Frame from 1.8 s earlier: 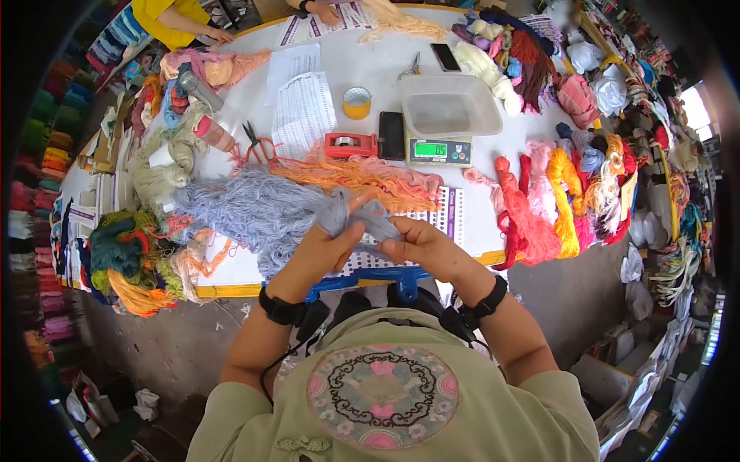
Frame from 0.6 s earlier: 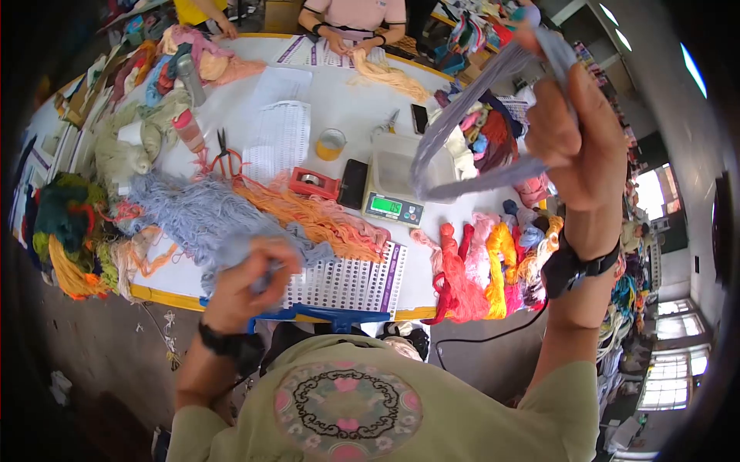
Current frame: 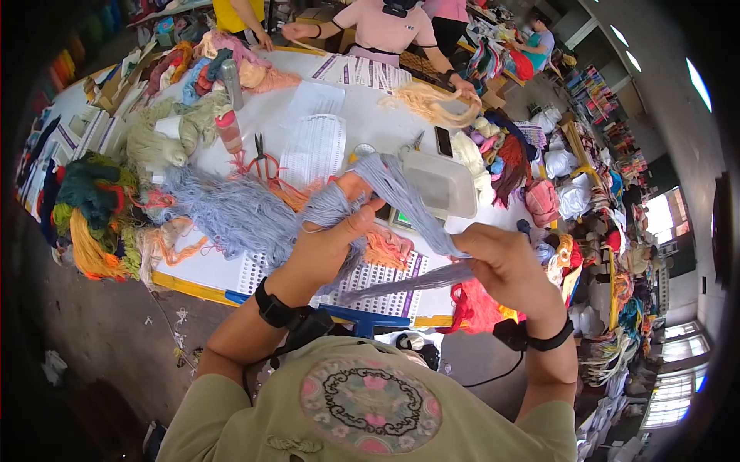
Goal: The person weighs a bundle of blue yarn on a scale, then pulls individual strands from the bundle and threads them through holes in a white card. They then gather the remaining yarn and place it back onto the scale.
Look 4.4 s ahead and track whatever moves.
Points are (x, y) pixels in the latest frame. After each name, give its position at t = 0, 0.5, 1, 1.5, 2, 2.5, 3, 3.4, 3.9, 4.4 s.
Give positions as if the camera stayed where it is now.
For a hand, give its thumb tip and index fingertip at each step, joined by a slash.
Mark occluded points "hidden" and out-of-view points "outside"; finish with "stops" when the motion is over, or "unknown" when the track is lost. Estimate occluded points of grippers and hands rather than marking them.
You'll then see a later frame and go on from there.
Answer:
light blue yarn bundle: (347, 196) (349, 238) (312, 257) (294, 248) (341, 264) (296, 237) (317, 263) (327, 259) (329, 257) (317, 249)
left hand: (371, 211)/(376, 172) (355, 261)/(380, 211) (290, 210)/(304, 213) (272, 231)/(290, 222) (361, 280)/(363, 294) (214, 228)/(221, 226) (370, 268)/(367, 272) (373, 264)/(372, 264) (375, 267)/(373, 266) (358, 251)/(355, 255)
right hand: (476, 259)/(456, 243) (395, 263)/(383, 238) (483, 246)/(477, 250) (446, 281)/(440, 276) (416, 270)/(410, 269) (528, 275)/(527, 272) (382, 268)/(382, 265) stops

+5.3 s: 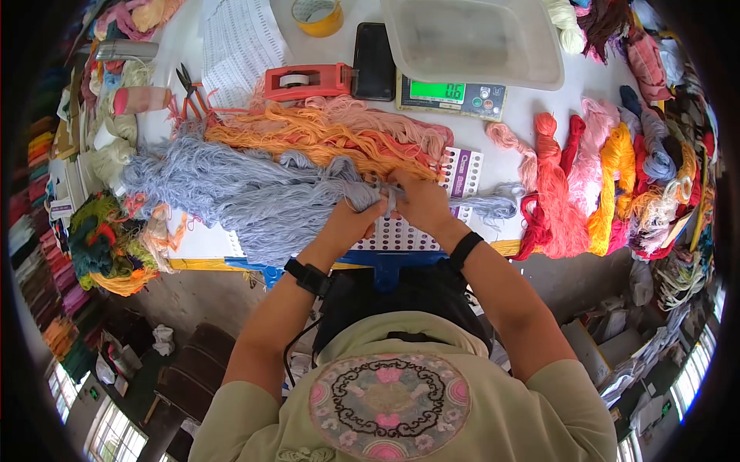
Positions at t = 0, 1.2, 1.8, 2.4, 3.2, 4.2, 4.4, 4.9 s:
light blue yarn bundle: (291, 206) (248, 189) (275, 193) (239, 246) (187, 333) (301, 211) (306, 207) (305, 205)
left hand: (385, 203)/(389, 207) (279, 172)/(282, 163) (344, 195)/(334, 189) (227, 231)/(286, 201) (205, 359)/(236, 346) (394, 192)/(392, 196) (395, 192)/(391, 192) (393, 189)/(392, 187)
right hand: (391, 194)/(394, 181) (383, 204)/(396, 185) (394, 184)/(397, 182) (371, 204)/(380, 188) (308, 356)/(308, 349) (409, 188)/(411, 183) stops

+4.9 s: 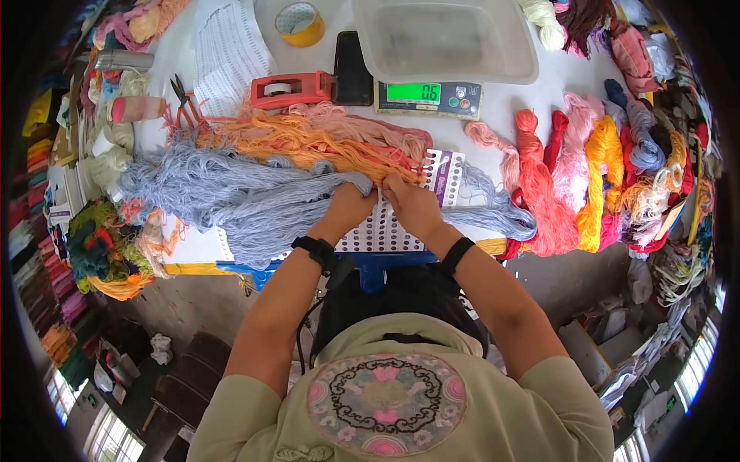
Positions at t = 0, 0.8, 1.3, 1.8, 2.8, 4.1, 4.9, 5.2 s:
light blue yarn bundle: (289, 208) (274, 200) (284, 209) (287, 208) (286, 208) (265, 186) (286, 202) (269, 194)
left hand: (374, 191)/(373, 189) (345, 181)/(343, 186) (374, 204)/(385, 193) (378, 205)/(380, 202) (377, 210)/(380, 210) (223, 166)/(235, 164) (369, 198)/(362, 193) (346, 198)/(334, 191)

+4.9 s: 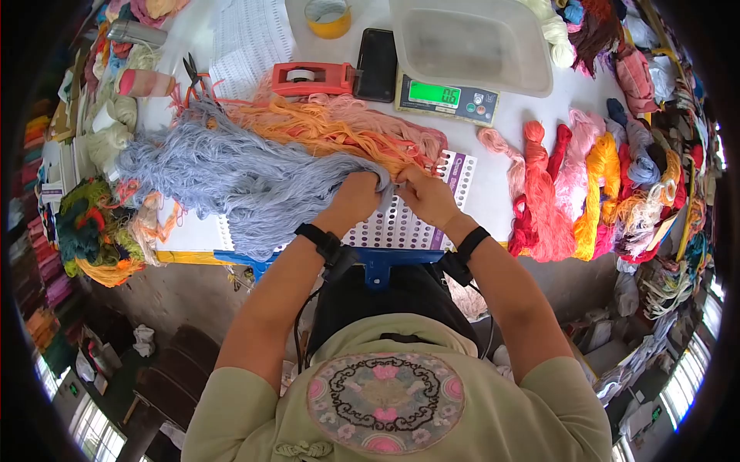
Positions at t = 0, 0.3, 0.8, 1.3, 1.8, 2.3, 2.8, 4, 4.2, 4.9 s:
light blue yarn bundle: (298, 191) (283, 181) (301, 185) (296, 182) (288, 180) (262, 175) (260, 214) (187, 328) (236, 351) (262, 204)
left hand: (382, 193)/(375, 188) (361, 191)/(348, 183) (390, 193)/(370, 186) (383, 187)/(371, 181) (371, 187)/(359, 180) (270, 120)/(283, 131) (254, 206)/(280, 224) (234, 357)/(246, 346) (282, 372)/(298, 374) (322, 195)/(329, 190)
right hand: (402, 190)/(404, 181) (403, 181)/(404, 177) (403, 181)/(402, 177) (399, 191)/(403, 183) (399, 181)/(401, 177) (398, 189)/(395, 183) (372, 154)/(373, 130) (258, 367)/(259, 365) (302, 367)/(299, 361) (497, 189)/(495, 186)

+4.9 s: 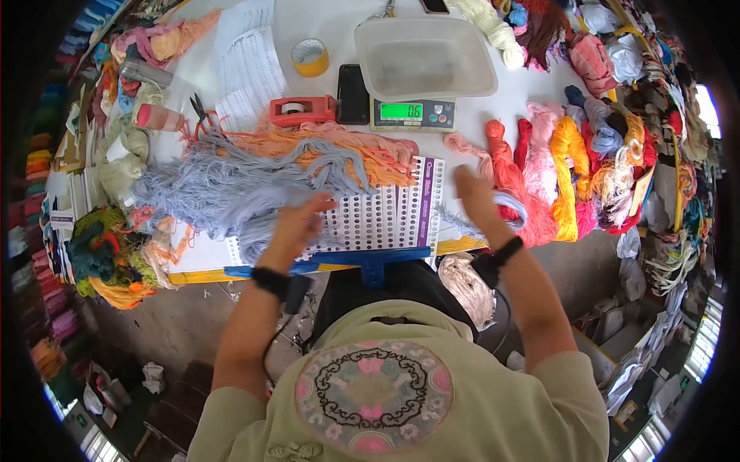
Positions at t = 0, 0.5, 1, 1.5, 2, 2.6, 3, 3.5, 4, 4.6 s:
light blue yarn bundle: (268, 210) (305, 208) (313, 200) (302, 198) (295, 202) (303, 204) (307, 208) (306, 210) (305, 208) (310, 204)
left hand: (316, 198)/(322, 195) (386, 196)/(382, 201) (385, 192)/(381, 192) (361, 183)/(357, 184) (361, 179)/(355, 189) (381, 187)/(376, 190) (389, 197)/(393, 202) (377, 187)/(384, 200) (377, 188)/(378, 202) (389, 203)/(399, 204)
right hand: (463, 180)/(462, 178) (395, 193)/(395, 189) (395, 192)/(398, 187) (394, 196)/(396, 185) (393, 195)/(394, 185) (393, 195)/(395, 185) (393, 196)/(395, 184) (393, 195)/(395, 185) (393, 195)/(395, 185) (398, 198)/(394, 183)

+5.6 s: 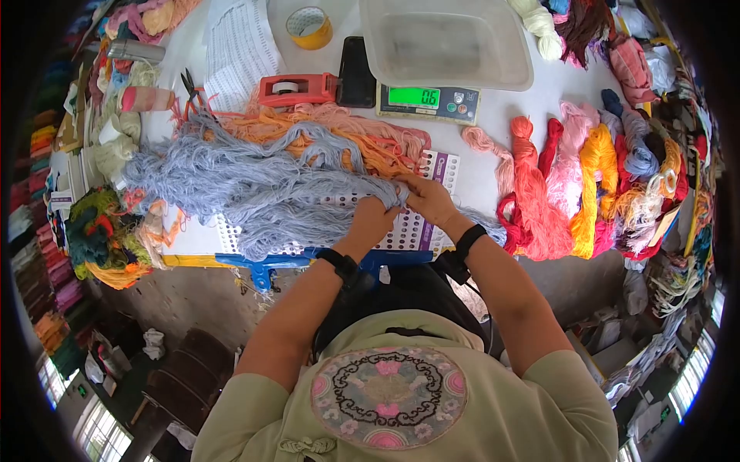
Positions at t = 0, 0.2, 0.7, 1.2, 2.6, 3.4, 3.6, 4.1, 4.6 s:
light blue yarn bundle: (306, 206) (304, 204) (284, 202) (270, 189) (294, 185) (305, 184) (307, 181) (298, 179) (214, 237)
left hand: (396, 207)/(396, 209) (397, 204)/(392, 208) (330, 188)/(343, 182) (315, 171)/(317, 167) (358, 199)/(345, 193) (378, 195)/(365, 189) (379, 194)/(368, 187) (349, 181)/(343, 182) (158, 243)/(185, 238)
right hand: (400, 193)/(398, 181) (400, 195)/(397, 180) (401, 189)/(401, 178) (400, 193)/(399, 178) (400, 184)/(400, 180) (398, 192)/(399, 183) (394, 191)/(395, 182) (398, 186)/(397, 178) (396, 216)/(397, 213)

